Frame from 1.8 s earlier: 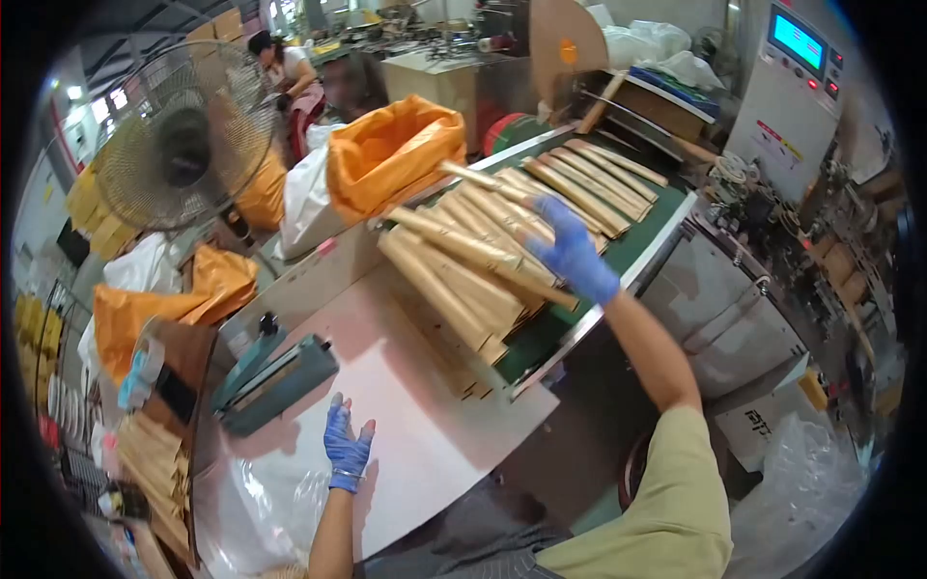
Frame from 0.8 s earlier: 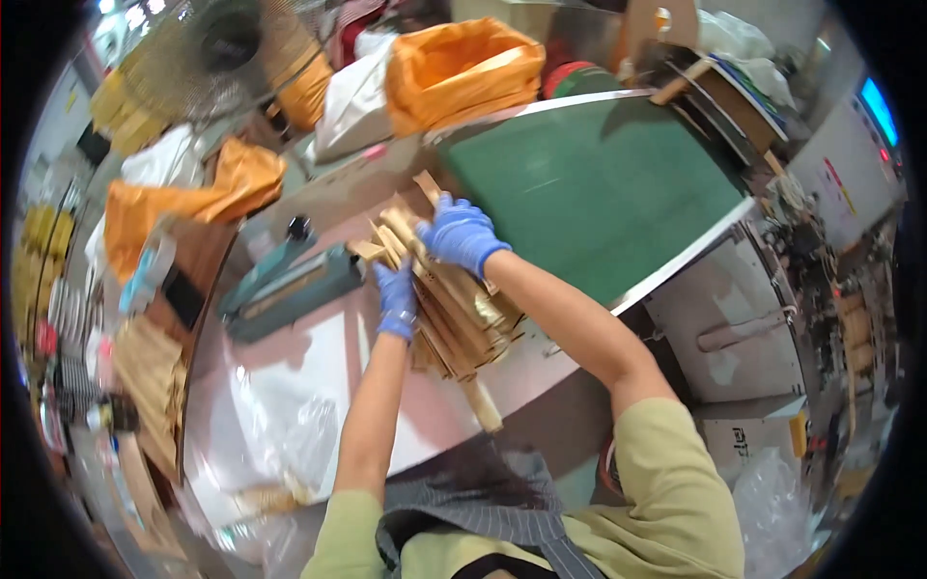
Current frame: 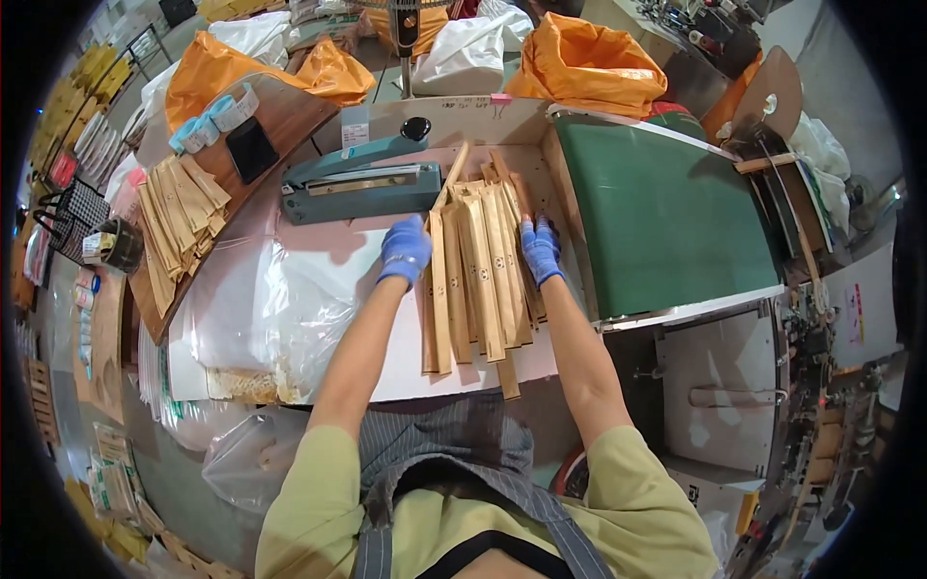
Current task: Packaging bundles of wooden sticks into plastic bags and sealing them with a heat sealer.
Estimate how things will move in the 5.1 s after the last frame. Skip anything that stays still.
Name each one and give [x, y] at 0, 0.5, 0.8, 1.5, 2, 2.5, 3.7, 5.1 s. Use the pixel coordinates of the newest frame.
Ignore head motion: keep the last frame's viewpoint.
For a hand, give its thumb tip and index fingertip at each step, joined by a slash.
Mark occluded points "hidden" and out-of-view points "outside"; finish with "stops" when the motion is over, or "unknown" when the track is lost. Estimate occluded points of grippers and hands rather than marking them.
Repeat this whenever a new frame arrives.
bundle of paper-wrapped wooden sticks: [477, 272] [459, 348] [453, 306] [431, 342] [428, 437] [397, 440] [354, 337] [354, 294]
clear plastic bag: [311, 311] [311, 311] [311, 311] [311, 311] [311, 323] [307, 341] [367, 330] [353, 280]
left hand: [427, 236]/[416, 228] [468, 332]/[461, 309] [452, 398]/[438, 323] [436, 389]/[422, 268] [337, 379]/[317, 360] [346, 400]/[362, 384] [346, 343]/[331, 346] [242, 328]/[241, 326]
right hand: [528, 217]/[540, 216] [490, 325]/[479, 315] [455, 391]/[474, 322] [435, 408]/[424, 303] [412, 353]/[394, 355] [367, 339]/[329, 351] [393, 320]/[373, 298] [369, 301]/[362, 280]

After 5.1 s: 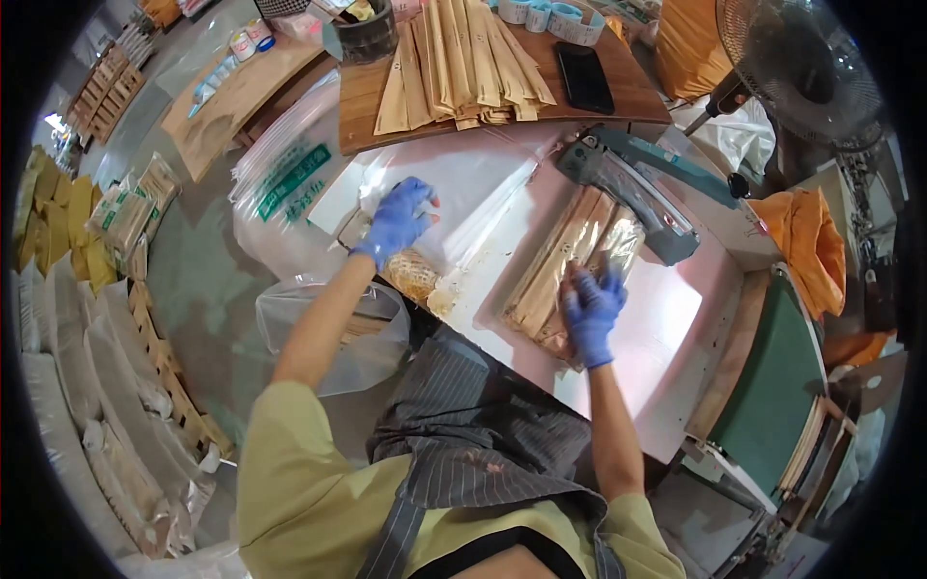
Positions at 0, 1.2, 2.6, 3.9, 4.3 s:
clear plastic bag: [579, 261] [572, 279] stops
clear plastic bag: [442, 203] [506, 199] [517, 239] stops
small bunch of brown paper sleeves: hidden hidden hidden [817, 414] [846, 383]
large clear plastic sack: [333, 336] [333, 336] [359, 305] hidden hidden
left hand: [432, 209]/[433, 207] [480, 225]/[492, 198] [313, 268]/[305, 243] [568, 372]/[566, 369] [640, 377]/[639, 355]
right hand: [575, 287]/[584, 267] [557, 198]/[583, 170] [411, 354]/[407, 344] [846, 419]/[844, 419] [856, 410]/[864, 400]

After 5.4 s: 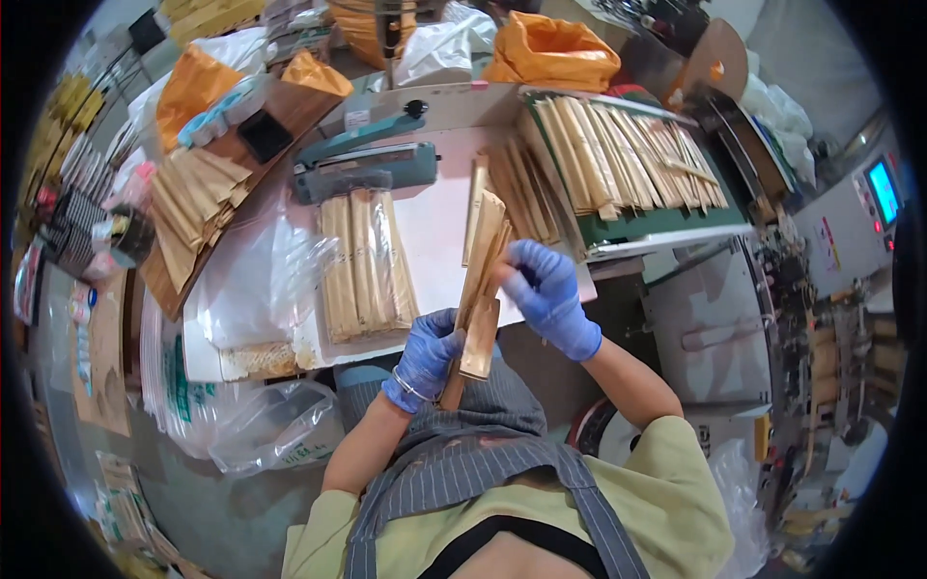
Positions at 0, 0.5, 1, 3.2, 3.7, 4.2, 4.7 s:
bundle of paper-wrapped wooden sticks: [616, 156] [616, 156] [616, 156] [485, 218] [471, 238] [484, 227] [471, 318]
small bunch of brown paper sleeves: [478, 297] [608, 331] [549, 339] hidden hidden hidden hidden
left hand: [478, 330]/[483, 320] [583, 362]/[583, 358] [544, 360]/[537, 355] [468, 193]/[437, 192] [481, 211]/[459, 187] [484, 257]/[455, 164] [459, 271]/[470, 239]
right hand: [497, 285]/[501, 283] [645, 317]/[640, 320] [778, 463]/[780, 465] [509, 177]/[522, 165] [487, 209]/[481, 200] [483, 252]/[493, 163] [458, 247]/[442, 207]

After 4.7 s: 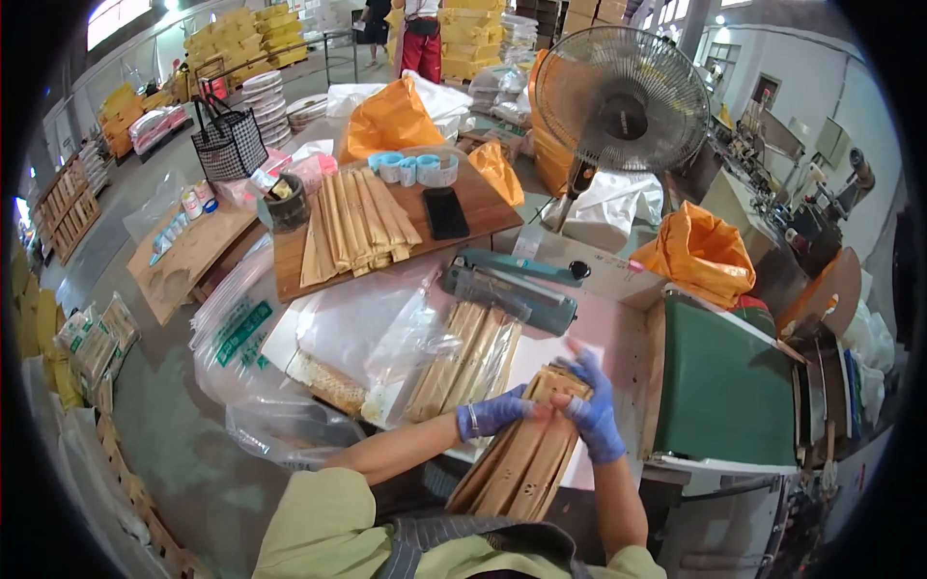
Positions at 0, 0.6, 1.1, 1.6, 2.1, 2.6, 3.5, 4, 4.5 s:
bundle of paper-wrapped wooden sticks: [462, 365] [462, 365] [462, 365] [462, 365] [462, 365] [462, 365] [462, 365] [470, 469] [283, 355]
clear plastic bag: [465, 358] [465, 358] [465, 358] [465, 358] [465, 358] [465, 358] [465, 358] [468, 455] [279, 326]
clear plastic bag: [406, 347] [402, 324] [450, 383] [511, 472] [558, 393] [564, 376] [489, 342] [471, 439] [269, 306]
bundle of paper-wrapped wooden sticks: [524, 452] [477, 473] [473, 458] [510, 473] [548, 392] [555, 397] [489, 355] [478, 459] [300, 321]
left hand: [548, 417]/[568, 394] [391, 345]/[386, 330] [442, 416]/[458, 407] [462, 490]/[485, 480] [512, 310]/[520, 317] [563, 394]/[563, 348] [490, 312]/[485, 313] [469, 458]/[448, 421] [263, 399]/[270, 394]
right hand: [559, 400]/[564, 360] [475, 393]/[463, 392] [480, 395]/[478, 381] [518, 458]/[521, 437] [633, 384]/[642, 374] [599, 295]/[603, 296] [580, 284]/[584, 280] [485, 478]/[509, 444] [321, 418]/[342, 361]

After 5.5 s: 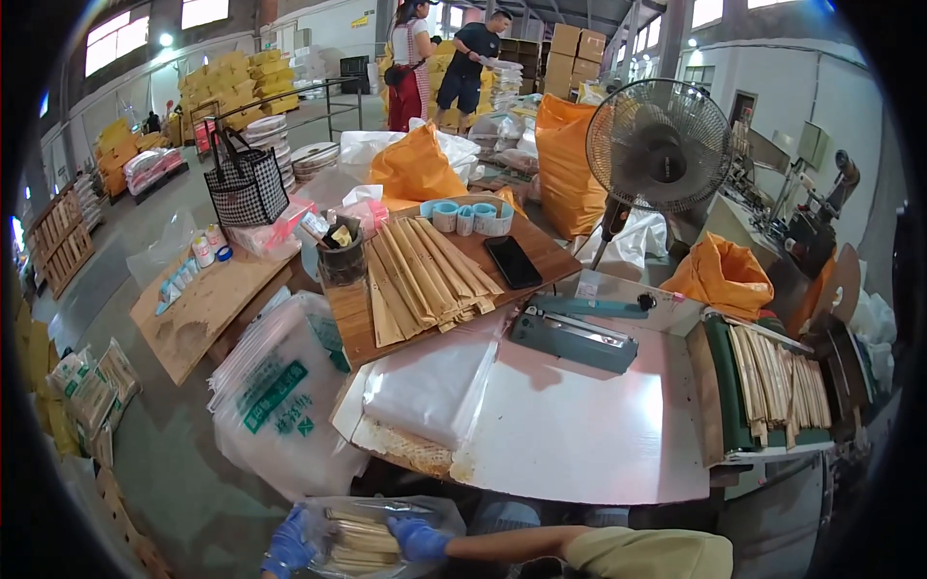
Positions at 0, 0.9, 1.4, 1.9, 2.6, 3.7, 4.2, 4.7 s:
bundle of paper-wrapped wooden sticks: [362, 540] [344, 524] [392, 524] stops
large clear plastic sack: [365, 536] [347, 524] [384, 526] stops
clear plastic bag: [432, 384] [432, 384] [432, 384] [420, 388] [468, 371] [458, 386] [486, 394] [478, 399]
bundle of paper-wrapped wooden sticks: [778, 384] [778, 384] [778, 384] [778, 384] [778, 384] [778, 384] [778, 384] [711, 389]
left hand: [321, 544]/[309, 510] [385, 561]/[388, 555] [420, 460]/[419, 460] [459, 403]/[449, 408] [486, 396]/[484, 401] [454, 407]/[448, 372] [493, 435]/[499, 424] [630, 423]/[622, 396]
right hand: [395, 543]/[384, 522] [390, 563]/[380, 554] [529, 500]/[523, 495] [520, 470]/[526, 455] [504, 406]/[505, 415] [497, 416]/[511, 402] [598, 412]/[602, 405] [751, 372]/[761, 356]

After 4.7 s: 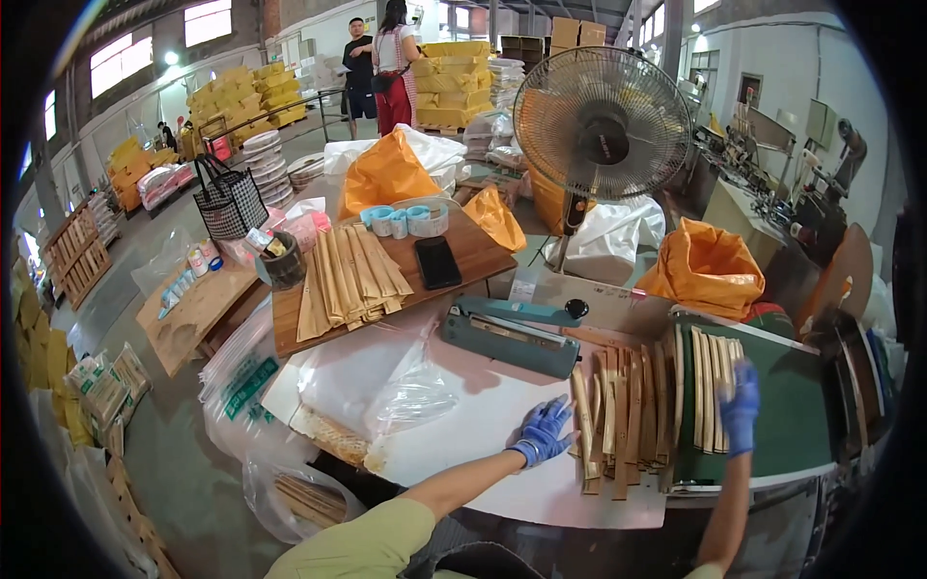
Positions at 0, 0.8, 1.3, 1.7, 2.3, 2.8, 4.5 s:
bundle of paper-wrapped wooden sticks: [659, 405] [625, 412] [580, 452] [502, 426] [511, 442] [490, 448] [413, 533]
left hand: [577, 432]/[572, 402] [616, 393]/[590, 380] [600, 451]/[569, 410] [500, 439]/[454, 403] [549, 434]/[521, 413] [510, 501]/[514, 406] [389, 418]/[396, 393]
right hand: [724, 386]/[738, 367] [644, 383]/[660, 382] [606, 444]/[601, 434] [619, 348]/[617, 348] [559, 437]/[548, 440] [539, 488]/[569, 433] [450, 456]/[440, 459]

